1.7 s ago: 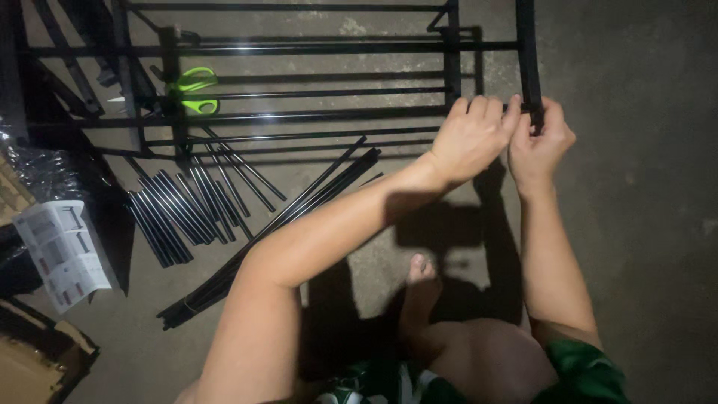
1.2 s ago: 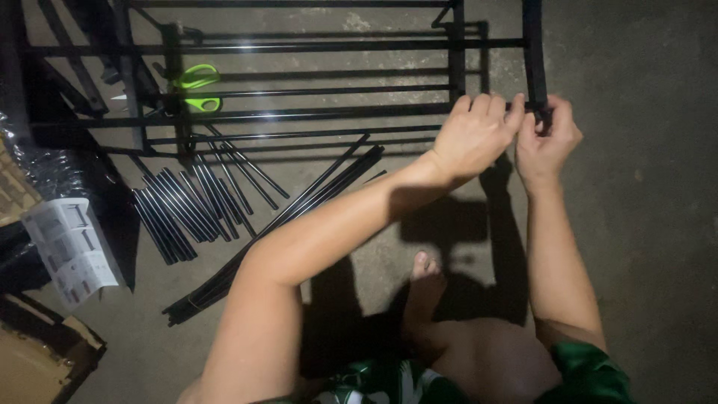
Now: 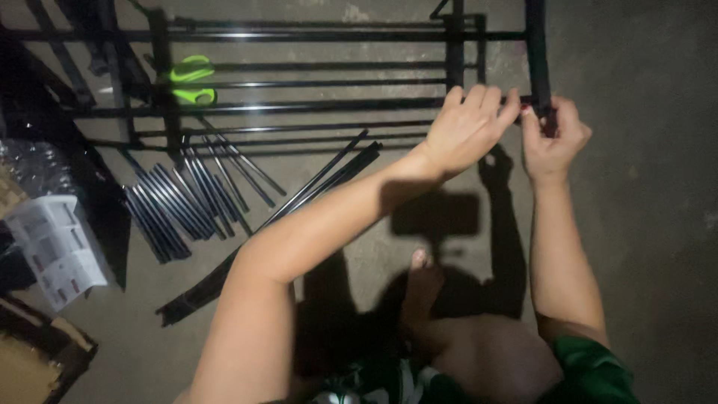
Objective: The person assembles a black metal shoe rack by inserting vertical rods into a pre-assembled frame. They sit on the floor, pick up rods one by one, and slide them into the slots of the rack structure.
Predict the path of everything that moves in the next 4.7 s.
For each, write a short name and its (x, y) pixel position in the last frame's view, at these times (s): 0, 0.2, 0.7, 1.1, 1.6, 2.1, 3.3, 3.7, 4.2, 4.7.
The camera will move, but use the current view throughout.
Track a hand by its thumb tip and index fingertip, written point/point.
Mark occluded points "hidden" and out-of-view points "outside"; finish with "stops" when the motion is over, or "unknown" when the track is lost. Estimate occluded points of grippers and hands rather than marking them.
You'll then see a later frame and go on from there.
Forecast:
black metal shoe rack frame: (286, 58) (288, 56) (287, 55) (278, 63) (277, 59) (281, 57) outside outside outside outside
left hand: (496, 118)/(512, 89) (499, 118)/(512, 89) (505, 124)/(518, 94) (513, 133)/(518, 113) (504, 127)/(508, 114) (506, 135)/(506, 122) outside outside (8, 0)/(70, 33) outside
right hand: (527, 104)/(540, 105) (530, 103)/(540, 104) (525, 105)/(530, 109) (524, 117)/(527, 117) (509, 117)/(519, 113) (549, 52)/(549, 28) outside outside (523, 0)/(497, 27) (603, 5)/(580, 14)

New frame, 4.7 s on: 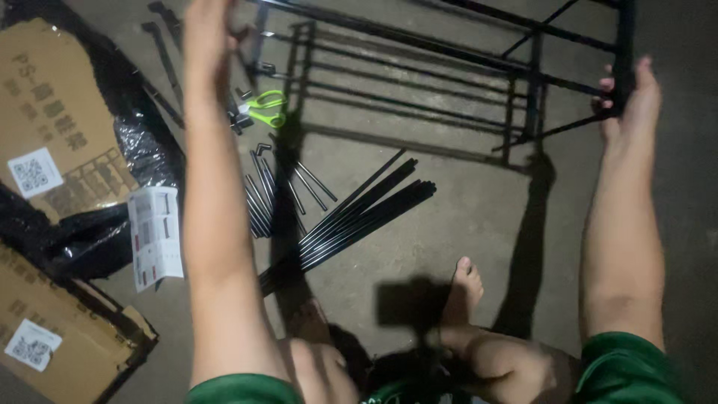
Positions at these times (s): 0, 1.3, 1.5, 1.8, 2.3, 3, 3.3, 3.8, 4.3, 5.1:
black metal shoe rack frame: (438, 39) (418, 80) (418, 80) (418, 80) (418, 80) (418, 80) (418, 80) (434, 60) (424, 62) (432, 58)
short black metal rod: (306, 183) (306, 183) (306, 183) (306, 183) (305, 182) outside outside outside (296, 4) outside
short black metal rod: hidden hidden hidden hidden (275, 203) (207, 77) (250, 39) (277, 43) (277, 49) (284, 54)
left hand: outside (197, 104)/(195, 105) (191, 117)/(185, 116) (188, 142)/(191, 142) (273, 181)/(269, 180) (226, 94)/(222, 95) (273, 48)/(271, 34) (297, 46)/(305, 38) (298, 52)/(304, 44) (305, 53)/(312, 47)
right hand: (651, 62)/(629, 70) (410, 85)/(410, 50) (336, 95)/(332, 45) (338, 101)/(333, 56) (315, 197)/(321, 191) (316, 0)/(318, 13) outside outside (275, 13)/(289, 15) outside

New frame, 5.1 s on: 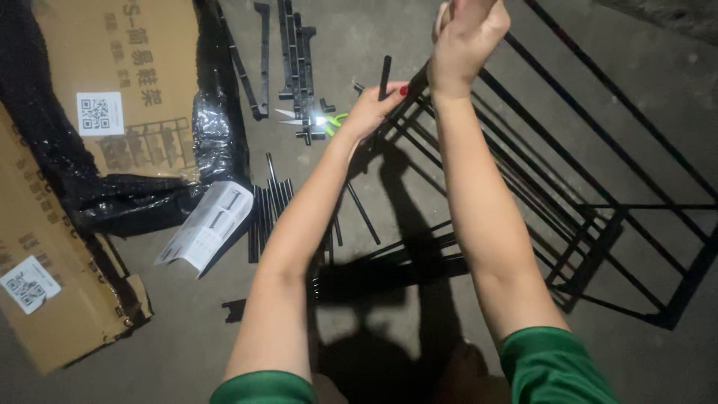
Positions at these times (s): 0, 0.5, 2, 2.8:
black metal shoe rack frame: (555, 168) (565, 173) (635, 195) (600, 154)
short black metal rod: (454, 22) (454, 28) outside outside
short black metal rod: (384, 84) (381, 84) (413, 104) (410, 123)
left hand: (405, 92)/(412, 87) (401, 92)/(406, 88) (403, 119)/(412, 112) (407, 129)/(414, 126)
right hand: outside/(457, 15) outside/(452, 14) outside outside

